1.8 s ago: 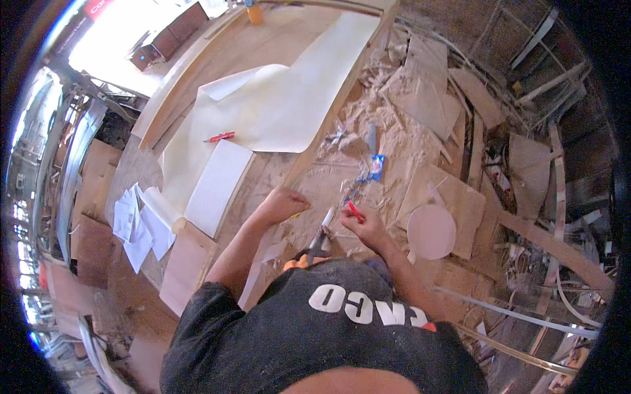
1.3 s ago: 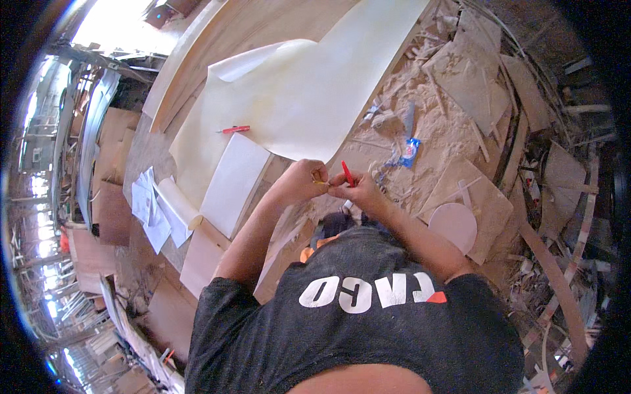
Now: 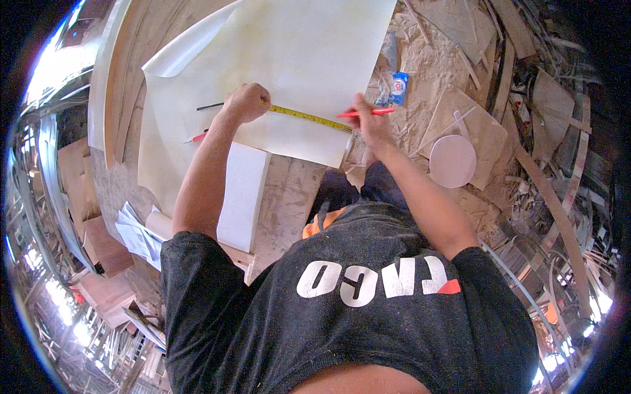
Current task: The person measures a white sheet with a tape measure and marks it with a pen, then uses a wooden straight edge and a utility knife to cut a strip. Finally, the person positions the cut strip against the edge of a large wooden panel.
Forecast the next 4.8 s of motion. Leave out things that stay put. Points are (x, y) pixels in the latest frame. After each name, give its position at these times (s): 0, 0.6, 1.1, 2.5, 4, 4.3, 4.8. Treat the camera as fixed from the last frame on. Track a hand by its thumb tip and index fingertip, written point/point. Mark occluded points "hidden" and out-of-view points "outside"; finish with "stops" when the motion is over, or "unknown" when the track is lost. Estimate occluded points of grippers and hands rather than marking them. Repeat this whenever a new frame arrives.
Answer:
yellow tape measure: (260, 102) (261, 104) (261, 103) outside (303, 177) (302, 176) (301, 182)
red pen: (367, 113) (341, 115) (343, 117) outside hidden hidden hidden
left hand: (264, 104)/(265, 106) (265, 105)/(267, 107) (265, 105)/(266, 106) outside (309, 168)/(305, 170) (306, 168)/(303, 170) (304, 174)/(302, 177)
right hand: (353, 100)/(347, 115) (323, 118)/(324, 116) (323, 118)/(322, 112) outside outside stops

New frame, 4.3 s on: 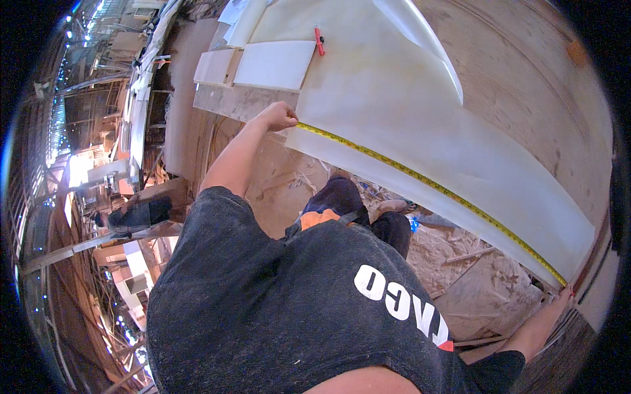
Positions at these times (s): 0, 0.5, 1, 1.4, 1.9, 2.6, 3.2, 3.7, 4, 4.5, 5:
yellow tape measure: (288, 120) (285, 120) (285, 117) (272, 115) (295, 113) (363, 150) (410, 150) (511, 140) (527, 150) stops
red pen: (571, 295) (572, 294) (573, 295) (575, 310) (544, 328) (464, 286) (439, 297) (477, 274) (477, 252) (481, 261) (506, 238)
left hand: (294, 123)/(295, 121) (290, 122)/(291, 121) (289, 121)/(291, 119) (278, 122)/(280, 117) (300, 122)/(303, 120) (367, 158)/(372, 158) (414, 159)/(414, 157) (508, 147)/(507, 144) (523, 153)/(522, 151) stops
right hand: (571, 277)/(573, 279) (572, 279)/(574, 281) (575, 279)/(578, 281) (575, 297)/(578, 299) (551, 312)/(554, 305) (458, 267)/(468, 260) (440, 280)/(444, 277) (480, 257)/(481, 255) (481, 237)/(480, 237) (495, 249)/(492, 247) (508, 219)/(507, 219)

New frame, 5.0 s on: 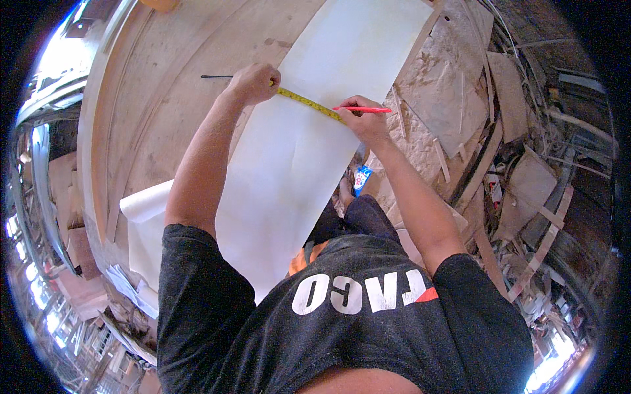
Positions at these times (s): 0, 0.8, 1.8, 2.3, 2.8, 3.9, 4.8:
yellow tape measure: (269, 84) (269, 87) (263, 244) (225, 105) (216, 109) stops
red pen: (363, 109) (372, 123) (292, 205) (247, 91) (257, 81) (242, 50) (231, 71)
left hand: (273, 86)/(272, 86) (274, 89)/(275, 87) (254, 239)/(240, 217) (270, 305)/(265, 302) (262, 313)/(257, 310) (260, 299)/(255, 300) (290, 333)/(287, 330)
right hand: (342, 110)/(343, 108) (351, 114)/(353, 108) (271, 220)/(261, 203) (222, 90)/(230, 83) (251, 91)/(253, 67) (253, 63)/(262, 54) (216, 259)/(213, 253)

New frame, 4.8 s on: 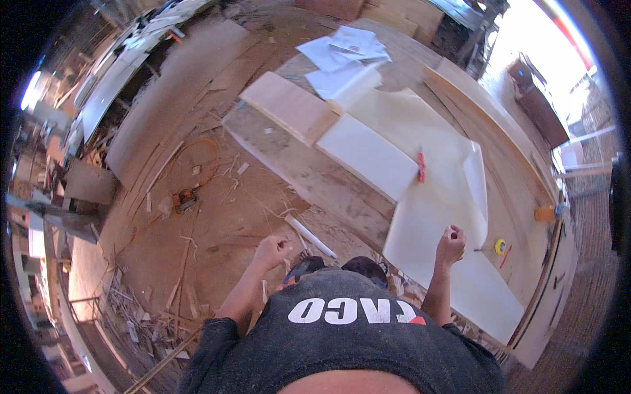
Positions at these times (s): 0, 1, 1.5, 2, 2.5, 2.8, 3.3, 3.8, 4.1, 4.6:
left hand: (290, 250)/(286, 242) (212, 241)/(218, 246) (167, 220)/(169, 224) (180, 126)/(178, 132) (207, 82)/(204, 85) (241, 49)/(239, 50) (281, 38)/(279, 39) (329, 22)/(329, 24) (351, 20)/(351, 21) (348, 20)/(347, 22)
right hand: (449, 229)/(451, 228) (268, 76)/(271, 75) (249, 80)/(251, 79) (263, 45)/(265, 45) (280, 36)/(282, 36) (302, 42)/(304, 45) (370, 24)/(373, 28) (391, 39)/(393, 46) (420, 67)/(420, 76) (431, 88)/(429, 93)

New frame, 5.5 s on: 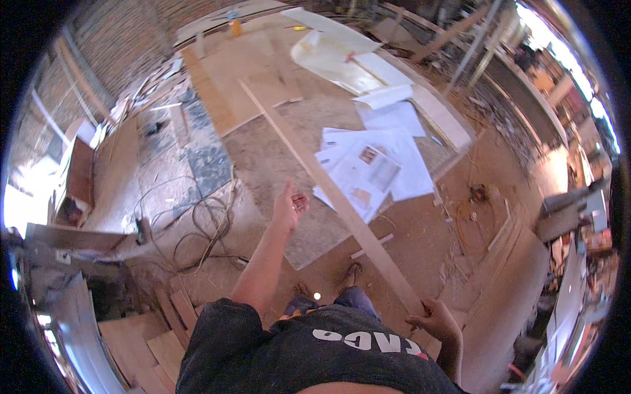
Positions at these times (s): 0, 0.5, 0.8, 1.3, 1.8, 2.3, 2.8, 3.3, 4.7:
long wooden straight edge: (330, 192) (394, 231) (443, 204) (491, 144) (510, 132) (488, 97) (464, 64) (424, 22) (378, 29)
left hand: (287, 181)/(298, 191) (379, 196)/(375, 202) (441, 172)/(435, 175) (493, 136)/(494, 140) (512, 133)/(513, 138) (495, 95)/(496, 96) (480, 64)/(476, 62) (445, 24)/(438, 20) (381, 17)/(375, 17)
right hand: (407, 319)/(412, 309) (453, 338)/(458, 333) (478, 312)/(481, 308) (499, 272)/(501, 271) (518, 242)/(519, 243) (522, 184)/(525, 181) (507, 138)/(509, 136) (487, 95)/(487, 91) (375, 15)/(370, 13)

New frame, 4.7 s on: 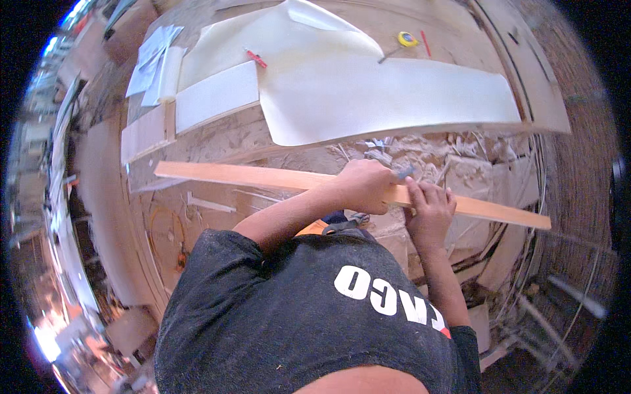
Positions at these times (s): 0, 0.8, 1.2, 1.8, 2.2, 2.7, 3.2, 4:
long wooden straight edge: (360, 189) (380, 93) (381, 101) (383, 101) (383, 100) (383, 98) (395, 101) (428, 103)
left hand: (383, 204)/(388, 184) (276, 126)/(268, 124) (256, 125)/(264, 126) (262, 125)/(263, 130) (261, 128)/(264, 137) (261, 126)/(263, 135) (255, 139)/(255, 144) (245, 133)/(246, 137)
right hand: (409, 204)/(411, 180) (469, 111)/(475, 111) (456, 102)/(464, 98) (449, 102)/(457, 97) (447, 99)/(455, 95) (445, 96)/(453, 92) (443, 100)/(450, 94) (440, 103)/(446, 97)

